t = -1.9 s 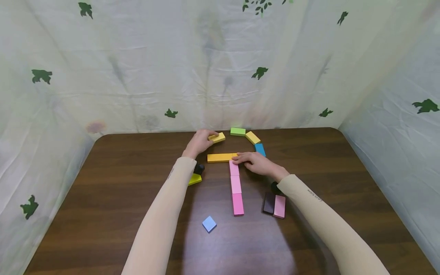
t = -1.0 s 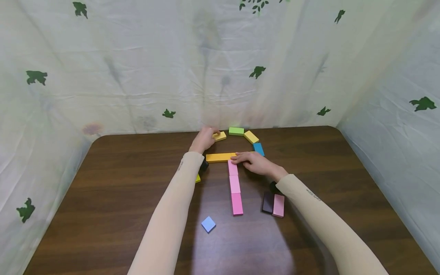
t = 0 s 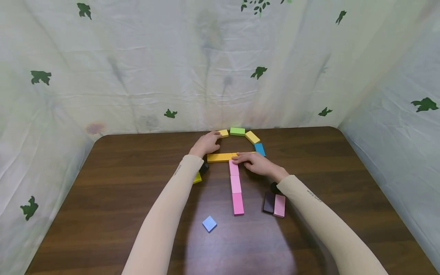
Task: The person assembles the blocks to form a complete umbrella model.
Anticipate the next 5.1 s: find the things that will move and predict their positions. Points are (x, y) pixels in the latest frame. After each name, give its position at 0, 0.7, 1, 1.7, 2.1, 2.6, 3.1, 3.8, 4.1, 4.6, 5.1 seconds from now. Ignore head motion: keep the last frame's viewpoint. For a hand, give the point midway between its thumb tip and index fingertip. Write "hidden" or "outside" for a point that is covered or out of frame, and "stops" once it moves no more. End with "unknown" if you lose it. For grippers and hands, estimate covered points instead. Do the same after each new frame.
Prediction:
left hand: (215, 140) (216, 138) (216, 139) (215, 139) (211, 138) (202, 145) (193, 157) (187, 178) (187, 181) (187, 179) (187, 175)

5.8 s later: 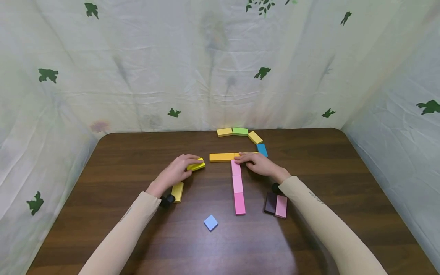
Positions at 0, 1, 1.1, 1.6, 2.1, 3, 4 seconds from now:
bright yellow block: (197, 165) (202, 152) (202, 151) (205, 147) (207, 144) (211, 140) (212, 136)
left hand: (191, 166) (196, 152) (197, 150) (199, 147) (201, 144) (205, 140) (204, 141)

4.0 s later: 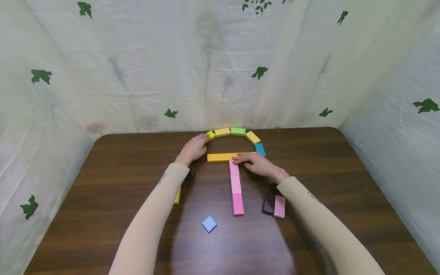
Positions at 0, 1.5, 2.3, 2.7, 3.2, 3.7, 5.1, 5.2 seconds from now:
pale yellow block: (177, 196) (177, 196) (177, 196) (177, 196) (177, 196) (177, 196) (179, 182) (180, 179)
left hand: (202, 142) (197, 141) (191, 144) (180, 152) (171, 171) (170, 188) (175, 181) (177, 177)

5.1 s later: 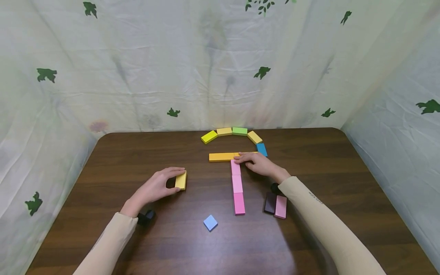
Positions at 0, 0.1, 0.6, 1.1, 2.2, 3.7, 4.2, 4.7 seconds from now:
pale yellow block: (181, 180) (182, 177) (191, 165) (197, 158) (203, 150) stops
left hand: (177, 180) (179, 176) (187, 164) (193, 156) (199, 150) stops

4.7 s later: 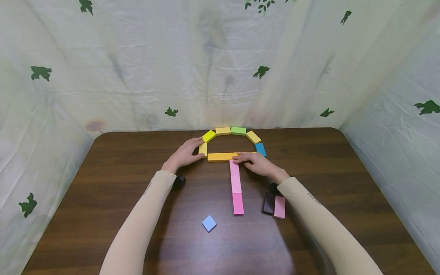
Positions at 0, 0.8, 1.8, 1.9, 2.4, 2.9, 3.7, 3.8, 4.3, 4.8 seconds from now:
left hand: (198, 147) (196, 149) (196, 149) (196, 148) (198, 147) (195, 153) (203, 170) (204, 173) (210, 194) (224, 208)

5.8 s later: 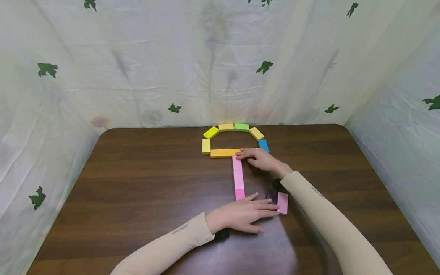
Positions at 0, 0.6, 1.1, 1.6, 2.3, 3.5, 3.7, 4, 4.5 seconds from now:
pink block: (283, 203) (283, 203) (279, 207) (278, 210) (273, 217) (265, 232) (263, 234) (260, 236) (260, 239)
dark brown block: (272, 197) (272, 197) (270, 200) (268, 201) (266, 203) (264, 206) stops
left hand: (264, 221) (265, 223) (261, 227) (260, 226) (257, 226) (260, 235) (259, 236) (257, 238) (257, 240)

